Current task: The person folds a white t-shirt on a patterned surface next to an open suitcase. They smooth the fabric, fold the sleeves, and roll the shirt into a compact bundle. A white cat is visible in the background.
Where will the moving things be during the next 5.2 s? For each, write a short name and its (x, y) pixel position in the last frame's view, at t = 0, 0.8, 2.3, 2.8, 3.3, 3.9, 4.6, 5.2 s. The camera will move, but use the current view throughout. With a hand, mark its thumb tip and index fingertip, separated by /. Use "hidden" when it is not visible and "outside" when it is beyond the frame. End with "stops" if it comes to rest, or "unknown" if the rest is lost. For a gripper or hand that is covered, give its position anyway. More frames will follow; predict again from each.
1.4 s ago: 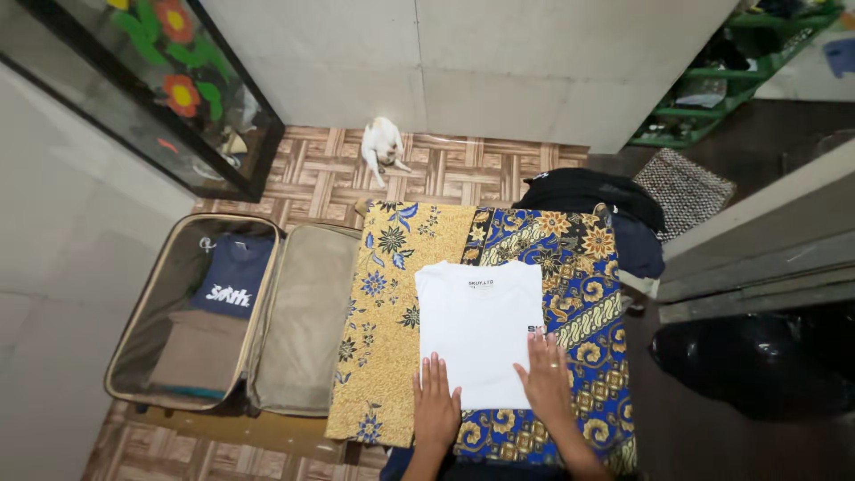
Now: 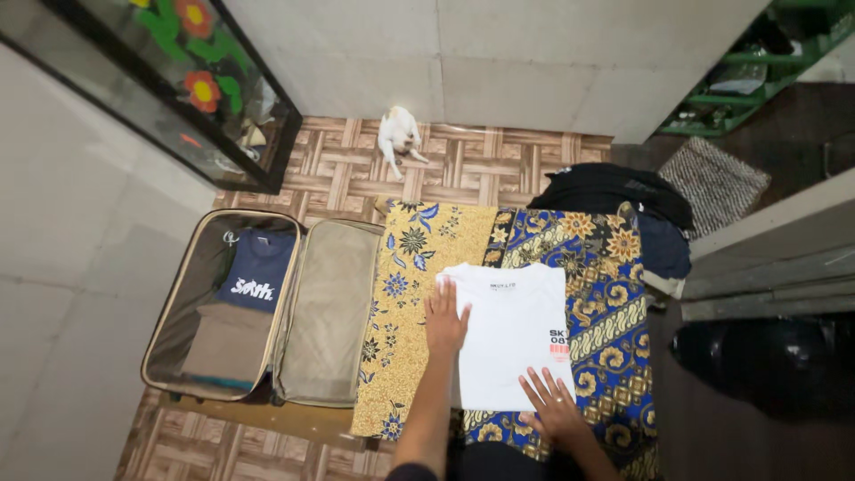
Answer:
folded white t-shirt: (509, 337) (509, 337) (502, 346) (508, 363) (515, 361) (513, 364) (491, 367) (489, 368)
left hand: (469, 304)/(452, 281) (460, 385)/(449, 356) (472, 418)/(470, 400) (445, 430)/(450, 416) (496, 439)/(498, 423) (493, 456)/(496, 431) (456, 441)/(435, 413) (462, 452)/(437, 422)
right hand: (519, 415)/(520, 376) (512, 422)/(514, 381) (558, 416)/(556, 402) (554, 437)/(557, 430) (560, 328)/(570, 295) (542, 330)/(550, 297) (491, 375)/(497, 336) (436, 307)/(432, 274)

